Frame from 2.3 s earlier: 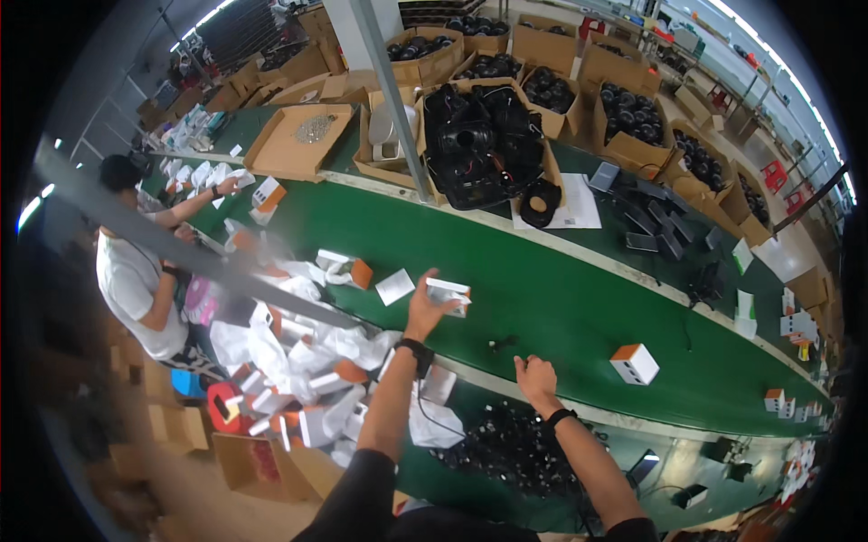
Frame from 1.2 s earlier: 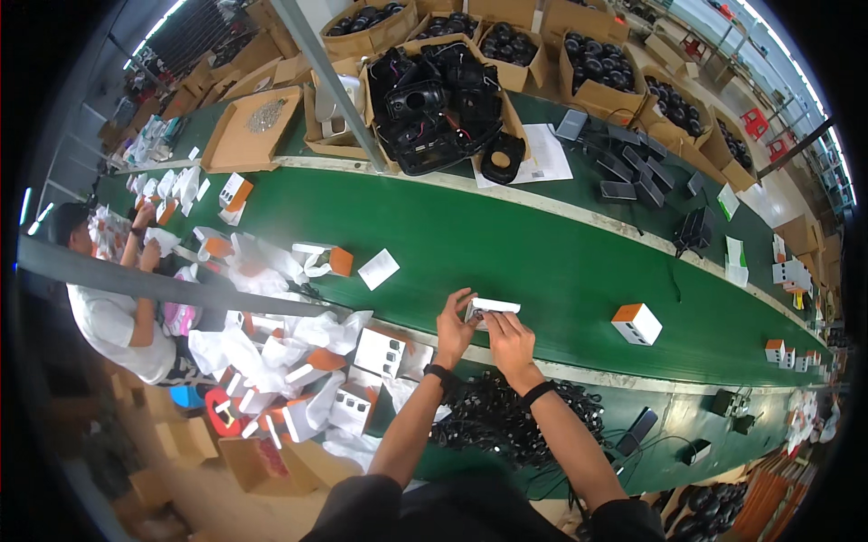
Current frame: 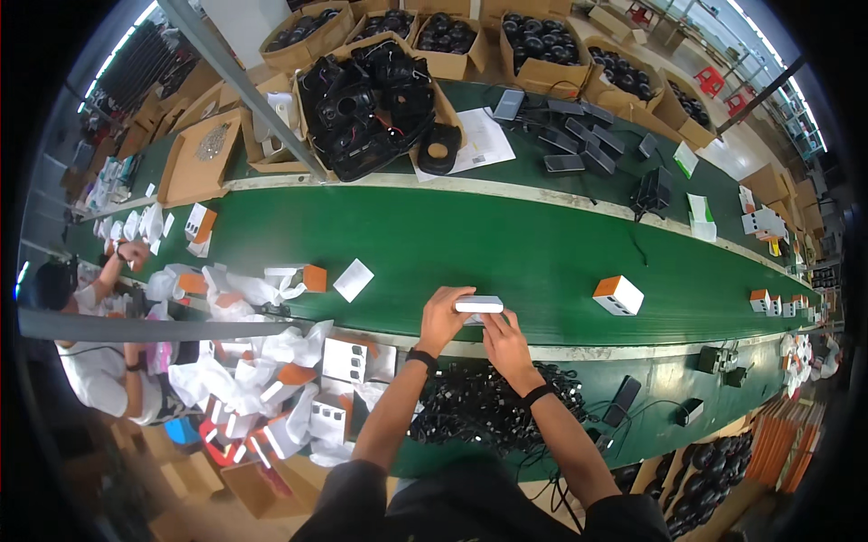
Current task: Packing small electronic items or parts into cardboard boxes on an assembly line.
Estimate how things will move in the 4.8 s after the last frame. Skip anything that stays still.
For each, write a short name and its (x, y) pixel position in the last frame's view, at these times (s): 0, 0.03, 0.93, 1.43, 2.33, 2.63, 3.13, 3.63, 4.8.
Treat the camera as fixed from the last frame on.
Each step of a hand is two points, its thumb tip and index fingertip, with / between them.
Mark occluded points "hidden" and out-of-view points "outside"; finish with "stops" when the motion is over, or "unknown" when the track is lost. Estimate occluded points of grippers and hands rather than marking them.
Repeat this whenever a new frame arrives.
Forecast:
white and orange product box: (477, 309) (478, 308) (490, 315) (497, 313) (556, 260) (592, 257) stops
white and orange product box: (298, 279) (298, 279) (298, 279) (298, 279) (298, 279) (362, 293) (447, 315) (505, 316) (505, 316)
white paper leaflet: (353, 280) (353, 280) (353, 280) (353, 280) (353, 280) (404, 291) (500, 316) (508, 353) (354, 500)
white foam wrapping bag: hidden hidden hidden hidden (253, 283) (253, 283) (253, 283) (329, 298) (299, 347)
left hand: (473, 308)/(477, 288) (474, 307)/(478, 288) (489, 335)/(500, 311) (492, 332)/(506, 312) (327, 284)/(317, 254) (347, 284)/(355, 270) (428, 322)/(419, 289) (336, 296)/(332, 289) (354, 497)/(353, 493)
right hand: (492, 333)/(487, 316) (493, 332)/(489, 315) (506, 344)/(510, 334) (517, 337)/(510, 322) (495, 285)/(494, 264) (426, 301)/(410, 280) (517, 326)/(517, 305) (526, 356)/(534, 343) (467, 514)/(454, 500)

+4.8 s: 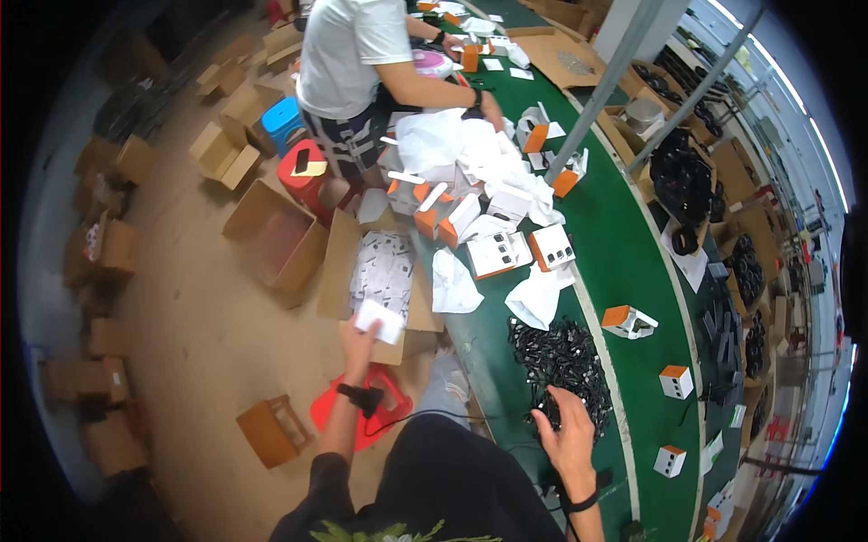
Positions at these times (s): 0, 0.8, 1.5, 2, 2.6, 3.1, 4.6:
white and orange product box: (628, 322) (628, 322) (628, 322) (628, 322) (628, 322) (633, 357) (641, 387)
bundled black USB cable: hidden hidden (558, 244) (599, 369) (641, 389) (643, 364) hidden
left hand: (380, 320)/(379, 317) (480, 300)/(482, 294) (547, 254)/(552, 255) (592, 366)/(594, 360) (608, 383)/(625, 341) (605, 375)/(617, 352) (618, 387)/(636, 388)
right hand: (538, 414)/(557, 389) (607, 441)/(617, 434) (782, 434)/(776, 417) (751, 464)/(750, 451) (625, 396)/(628, 393) (624, 372)/(630, 365) (614, 405)/(619, 400)

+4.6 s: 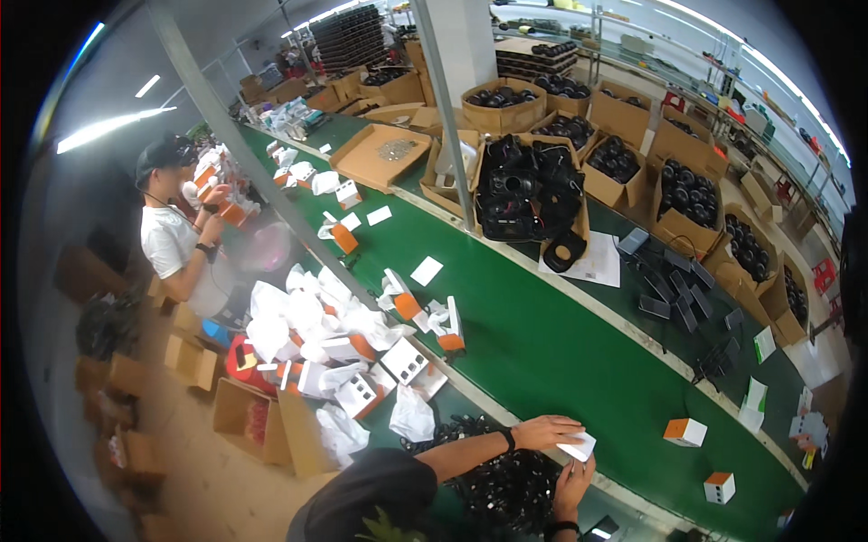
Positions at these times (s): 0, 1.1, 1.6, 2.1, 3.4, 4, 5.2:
white and orange product box: (576, 444) (592, 432) (641, 412) (680, 415) stops
white and orange product box: (448, 327) (448, 327) (448, 327) (515, 344) (552, 362) (563, 375) (575, 388)
bundled black USB cable: hidden hidden hidden (483, 386) (523, 377) hidden hidden
left hand: (565, 447)/(587, 439) (555, 456)/(582, 442) (448, 359)/(448, 320) (499, 366)/(508, 337) (517, 384)/(523, 364) (535, 383)/(541, 367) (539, 417)/(561, 399)
right hand: (574, 463)/(579, 455) (570, 466)/(586, 450) (613, 430)/(627, 416) (491, 399)/(488, 386) (534, 385)/(540, 376) (537, 409)/(539, 397) (555, 418)/(568, 398)

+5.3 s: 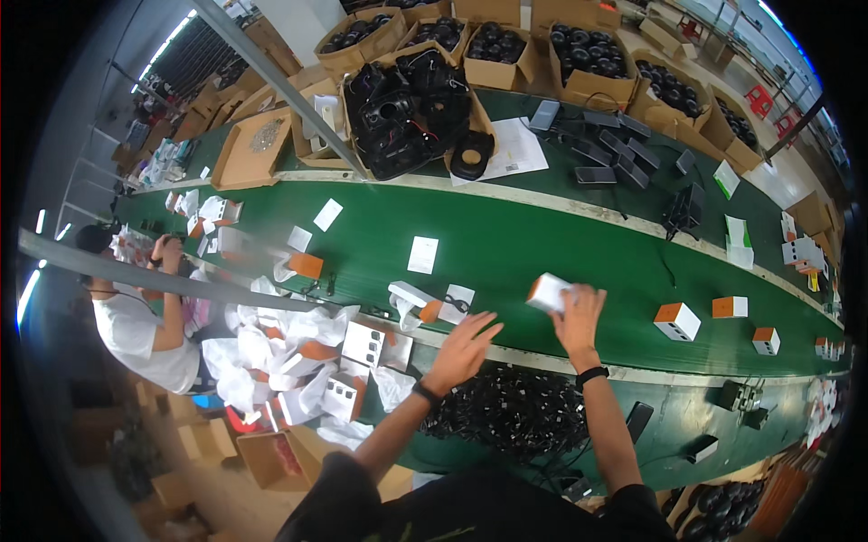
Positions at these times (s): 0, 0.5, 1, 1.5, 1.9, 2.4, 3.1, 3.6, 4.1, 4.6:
white and orange product box: (551, 294) (629, 284) stops
white and orange product box: (415, 304) (422, 303) (440, 313) (463, 314) (481, 318) (501, 320) (569, 304) (596, 313) stops
white and orange product box: (301, 266) (301, 266) (301, 266) (301, 266) (301, 266) (301, 266) (301, 266) (301, 266) (346, 278) (457, 319)
bundled black USB cable: (457, 304) (457, 302) (430, 321) hidden hidden hidden hidden hidden hidden hidden
bundled black USB cable: (380, 314) (380, 314) (380, 314) (380, 314) (380, 314) (380, 314) (423, 326) (447, 345) (492, 372) (470, 358)
left hand: (487, 350)/(501, 324) (425, 310)/(420, 283) (462, 313)/(447, 295) (461, 320)/(459, 302) (483, 322)/(488, 295) (493, 339)/(503, 314) (430, 329)/(428, 318) (479, 352)/(476, 339) (371, 270)/(326, 250) (487, 337)/(447, 300)
right hand: (558, 311)/(567, 289) (471, 314)/(472, 304) (473, 338)/(466, 328) (483, 326)/(480, 306) (492, 337)/(494, 328) (508, 341)/(507, 328) (587, 320)/(603, 304) (488, 353)/(481, 331) (526, 372)/(530, 355) (494, 355)/(499, 346)

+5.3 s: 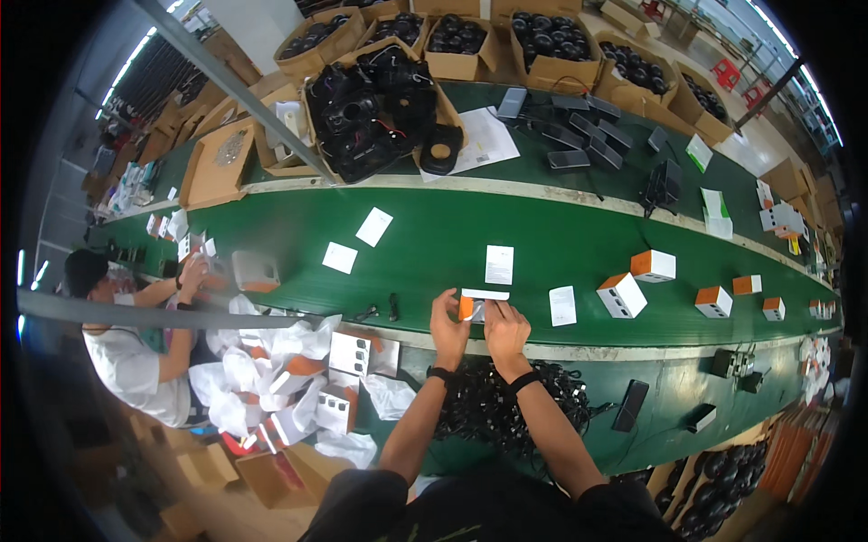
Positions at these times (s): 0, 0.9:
white and orange product box: (481, 305) (527, 293)
left hand: (476, 312)/(463, 293) (498, 310)/(495, 305)
right hand: (494, 309)/(496, 304) (511, 308)/(517, 300)

